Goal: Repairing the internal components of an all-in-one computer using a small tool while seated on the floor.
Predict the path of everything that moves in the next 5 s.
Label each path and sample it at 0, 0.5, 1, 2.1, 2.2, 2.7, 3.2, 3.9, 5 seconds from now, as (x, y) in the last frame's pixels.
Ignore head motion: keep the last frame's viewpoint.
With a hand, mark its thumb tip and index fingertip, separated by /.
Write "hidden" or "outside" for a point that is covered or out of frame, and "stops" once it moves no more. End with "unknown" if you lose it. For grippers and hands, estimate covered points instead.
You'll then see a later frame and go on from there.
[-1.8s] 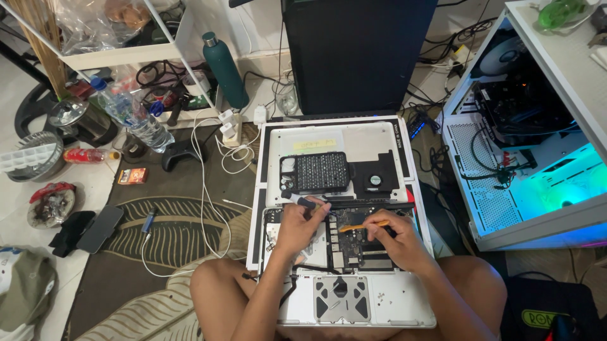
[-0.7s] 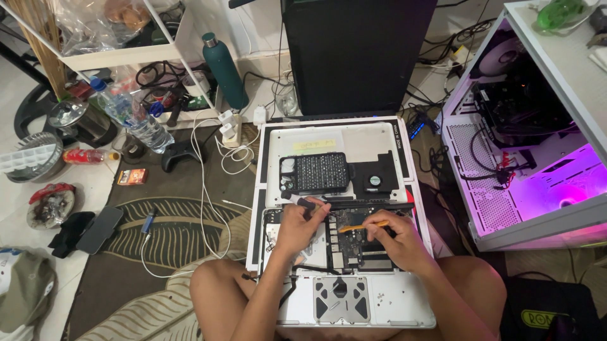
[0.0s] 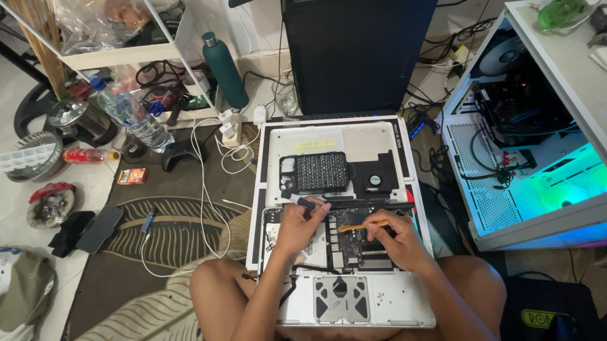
small orange-handled brush: (362, 226) (363, 226) (363, 226) (363, 226) (363, 226) (363, 226) (363, 226) (364, 226) (370, 205)
left hand: (328, 209)/(327, 211) (329, 208)/(327, 214) (327, 208)/(326, 212) (328, 208)/(328, 213) (328, 208)/(328, 213) (327, 209)/(326, 211) (329, 210)/(328, 211) (329, 208)/(329, 212) (328, 197)/(329, 196)
right hand: (369, 225)/(365, 230) (370, 226)/(365, 231) (370, 226)/(365, 231) (370, 225)/(366, 231) (370, 225)/(365, 231) (370, 226)/(365, 231) (370, 225)/(366, 230) (371, 225)/(366, 231) (379, 200)/(376, 209)

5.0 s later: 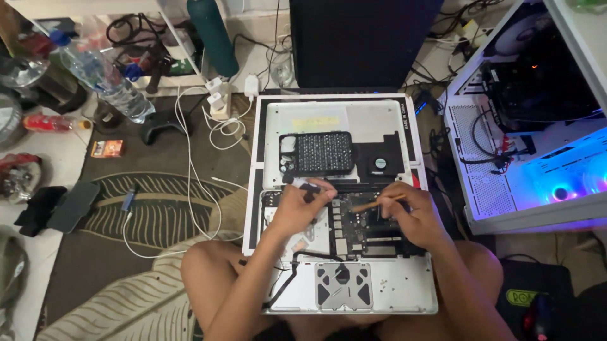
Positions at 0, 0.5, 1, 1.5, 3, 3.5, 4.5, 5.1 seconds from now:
small orange-handled brush: (374, 204) (370, 211) (368, 221) (370, 224) (369, 217) stops
left hand: (331, 196)/(332, 195) (337, 200)/(329, 215) (334, 204)/(329, 214) (333, 206)/(331, 210) (334, 204)/(330, 209) (334, 204)/(330, 210) stops
right hand: (382, 199)/(379, 208) (374, 206)/(370, 215) (370, 215)/(368, 223) (372, 217)/(371, 228) (374, 216)/(372, 225) stops

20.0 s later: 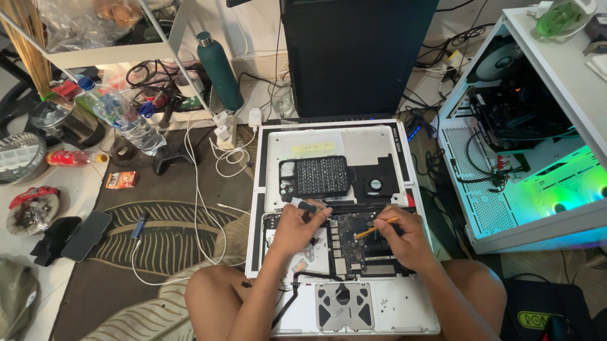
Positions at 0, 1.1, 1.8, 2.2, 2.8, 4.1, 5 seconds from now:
small orange-handled brush: (375, 228) (375, 229) (374, 230) (374, 229) (375, 229) (376, 235) (412, 262)
right hand: (376, 219)/(375, 231) (376, 219)/(375, 230) (376, 219)/(375, 230) (377, 218)/(375, 230) (377, 219)/(376, 230) (377, 224)/(378, 236) (415, 251)/(412, 263)

